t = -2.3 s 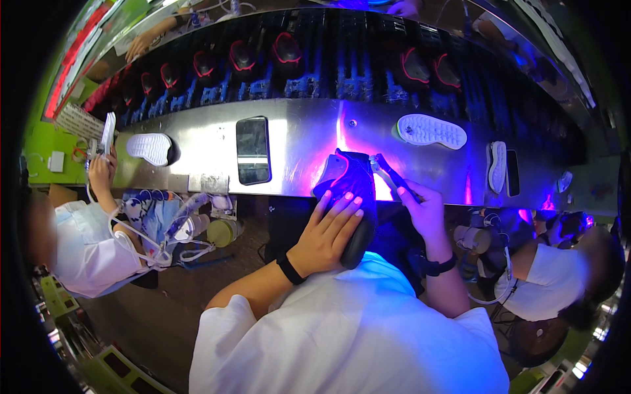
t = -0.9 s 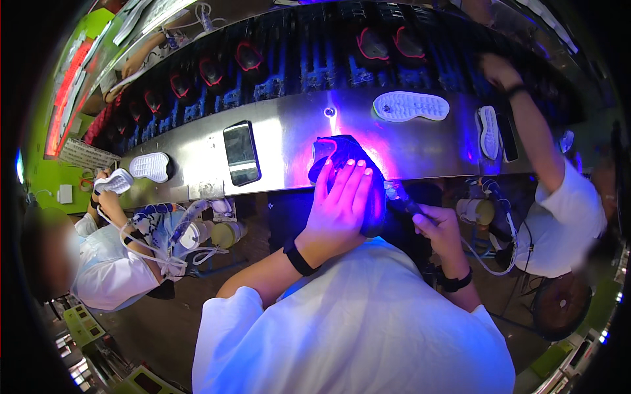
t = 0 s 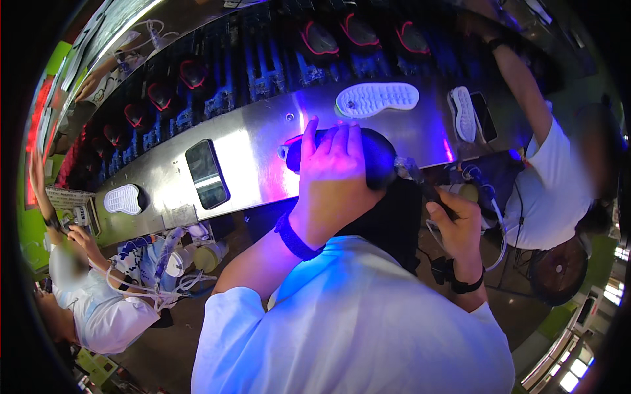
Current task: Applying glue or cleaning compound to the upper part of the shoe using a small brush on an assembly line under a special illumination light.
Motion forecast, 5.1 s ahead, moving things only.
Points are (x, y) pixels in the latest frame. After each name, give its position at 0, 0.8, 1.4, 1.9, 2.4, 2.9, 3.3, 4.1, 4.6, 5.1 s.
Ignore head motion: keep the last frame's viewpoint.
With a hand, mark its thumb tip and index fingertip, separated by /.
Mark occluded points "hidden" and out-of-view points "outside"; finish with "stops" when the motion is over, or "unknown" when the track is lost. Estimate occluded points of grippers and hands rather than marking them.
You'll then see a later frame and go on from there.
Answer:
small dark glue brush: (424, 185) (403, 139) (408, 157) (412, 172) (409, 188) (432, 198) (435, 174) (408, 154) (405, 130) (418, 147)
black shoe upper with red trim: (345, 158) (332, 139) (368, 183) (374, 186) (345, 174) (353, 170) (358, 171) (339, 174) (369, 166) (295, 94)
left hand: (382, 177)/(356, 125) (331, 184)/(314, 110) (383, 217)/(371, 153) (383, 185)/(374, 158) (351, 171)/(345, 152) (352, 150)/(352, 146) (333, 147)/(349, 152) (300, 171)/(352, 196) (357, 151)/(370, 133) (298, 97)/(278, 80)
right hand: (428, 206)/(431, 190) (406, 155)/(402, 143) (419, 176)/(411, 161) (418, 186)/(416, 173) (420, 203)/(416, 192) (437, 215)/(435, 202) (445, 192)/(445, 174) (408, 171)/(405, 147) (411, 150)/(411, 133) (420, 169)/(419, 160)

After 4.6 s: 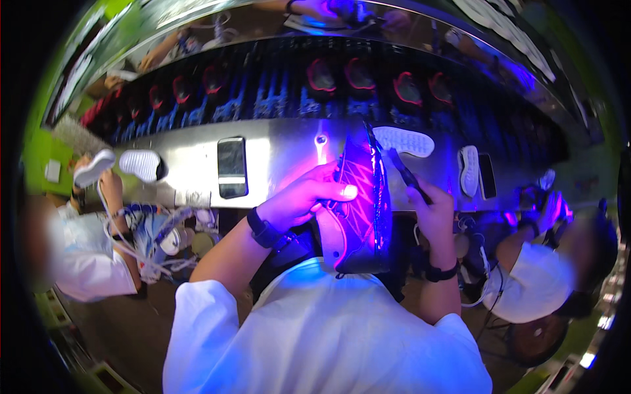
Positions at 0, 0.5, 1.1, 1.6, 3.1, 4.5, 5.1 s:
small dark glue brush: (406, 174) (416, 192) (442, 195) (422, 181) (405, 183) (380, 228) (401, 244)
black shoe upper with red trim: (359, 202) (314, 117) (253, 67) (242, 76) stops
black shoe upper with red trim: (360, 75) (360, 75) (360, 75) (360, 75) (327, 151) (334, 215) (359, 209)
left hand: (352, 187)/(369, 173) (318, 123)/(305, 102) (324, 59)/(318, 53) (311, 52)/(303, 45) (339, 176)/(327, 137) (338, 240)/(348, 214) (374, 226)/(376, 193)
right hand: (407, 194)/(411, 179) (412, 213)/(414, 204) (436, 217)/(438, 208) (418, 200)/(420, 189) (402, 200)/(406, 181) (382, 241)/(381, 226) (401, 257)/(396, 240)

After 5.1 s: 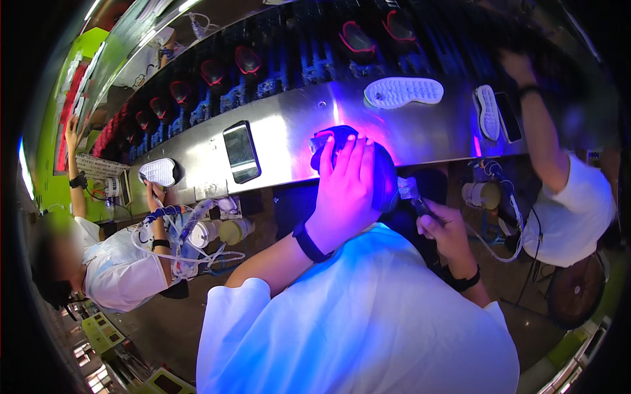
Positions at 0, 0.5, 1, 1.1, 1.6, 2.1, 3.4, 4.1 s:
small dark glue brush: (419, 203) (437, 171) (428, 135) (418, 136) (424, 129) (417, 144) (452, 180) (423, 127)
black shoe upper with red trim: (357, 167) (366, 139) (359, 110) (362, 112) (376, 151) (383, 160) (380, 151) (361, 146)
left hand: (380, 184)/(369, 143) (397, 160)/(376, 106) (362, 137)/(345, 77) (347, 147)/(338, 89) (379, 195)/(376, 125) (381, 169)/(378, 144) (361, 126)/(374, 137) (332, 148)/(371, 165)
right hand: (421, 218)/(414, 199) (439, 192)/(442, 172) (424, 150)/(425, 131) (418, 157)/(413, 142) (430, 147)/(421, 121) (424, 165)/(417, 143) (452, 196)/(449, 178) (433, 144)/(423, 120)

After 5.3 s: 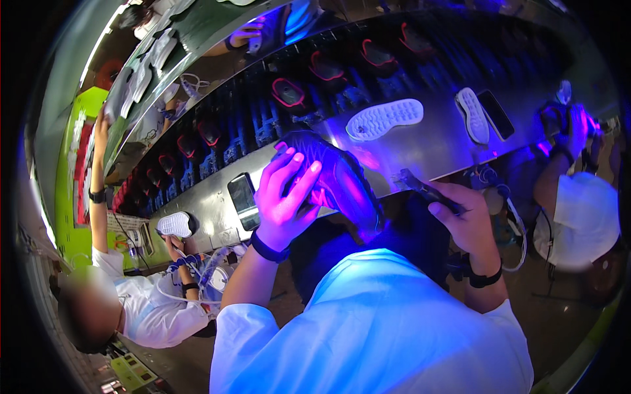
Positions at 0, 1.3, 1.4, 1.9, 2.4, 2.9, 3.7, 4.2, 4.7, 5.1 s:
small dark glue brush: (426, 191) (439, 151) (438, 152) (427, 149) (437, 154) (435, 159) (371, 171) (386, 200) (384, 184) (403, 206)
black shoe upper with red trim: (333, 182) (233, 122) (233, 119) (225, 124) stops
black shoe upper with red trim: (326, 66) (326, 66) (326, 66) (326, 66) (326, 66) (306, 99) (331, 213) (337, 210) (339, 209) (343, 206)
left hand: (315, 188)/(321, 163) (243, 93)/(235, 94) (244, 84)/(237, 85) (296, 80)/(282, 74) (283, 46)/(271, 42) (284, 85)/(286, 84) (361, 236)/(340, 212) (352, 235)/(349, 213) (353, 235)/(351, 214) (368, 233)/(358, 201)
right hand: (429, 208)/(427, 181) (441, 176)/(441, 155) (440, 178)/(439, 157) (427, 167)/(425, 152) (437, 174)/(437, 156) (434, 179)/(435, 163) (377, 181)/(374, 166) (390, 208)/(385, 192) (389, 194)/(385, 179) (407, 220)/(401, 203)

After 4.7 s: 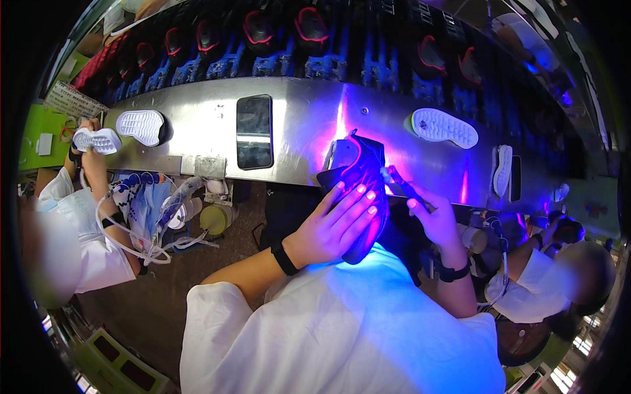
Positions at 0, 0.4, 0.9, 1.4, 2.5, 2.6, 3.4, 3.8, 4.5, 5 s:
small dark glue brush: (406, 188) (418, 219) (428, 232) (465, 203) (476, 178) (471, 184) (446, 191) (454, 224) (486, 196) (467, 171)
black shoe upper with red trim: (357, 195) (379, 197) (412, 194) (435, 158) (461, 183) (473, 197) (450, 182) (451, 175) (444, 183) (413, 166)
left hand: (359, 231)/(373, 207) (379, 236)/(394, 196) (412, 219)/(418, 170) (443, 188)/(436, 134) (432, 228)/(437, 165) (447, 231)/(447, 175) (426, 167)/(421, 158) (426, 155)/(420, 149) (403, 143)/(415, 159) (370, 163)/(406, 188)
right hand: (409, 200)/(407, 183) (417, 235)/(416, 215) (426, 247)/(423, 224) (459, 222)/(467, 200) (475, 194)/(477, 168) (472, 202)/(472, 178) (447, 205)/(444, 186) (457, 240)/(453, 221) (487, 214)/(491, 190) (473, 186)/(474, 161)

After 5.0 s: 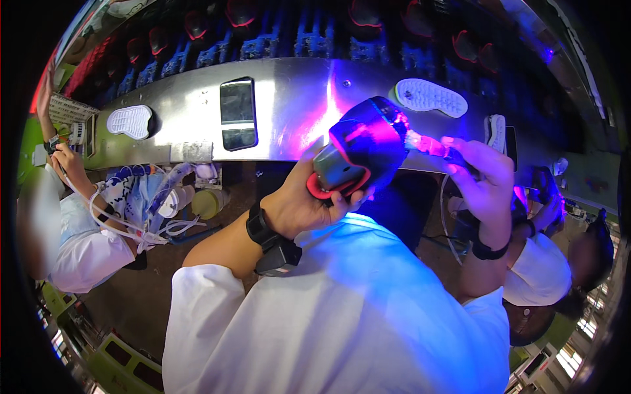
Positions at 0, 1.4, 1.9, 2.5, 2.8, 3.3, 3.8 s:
small dark glue brush: (437, 150) (461, 149) (455, 150) (451, 148) (454, 157) (457, 152) (443, 150)
black shoe upper with red trim: (361, 150) (300, 40) hidden hidden hidden hidden (286, 8)
black shoe upper with red trim: (418, 18) (418, 18) (418, 18) (418, 18) (418, 32) (417, 60) (378, 127)
left hand: (331, 142)/(371, 167) (308, 14)/(303, 22) outside (362, 3)/outside (393, 12)/(383, 7) (361, 33)/(381, 44) (376, 150)/(367, 96)
right hand: (445, 167)/(445, 139) (455, 166)/(460, 149) (450, 169)/(454, 153) (446, 162)/(451, 146) (449, 173)/(455, 159) (449, 167)/(454, 154) (438, 163)/(444, 144)

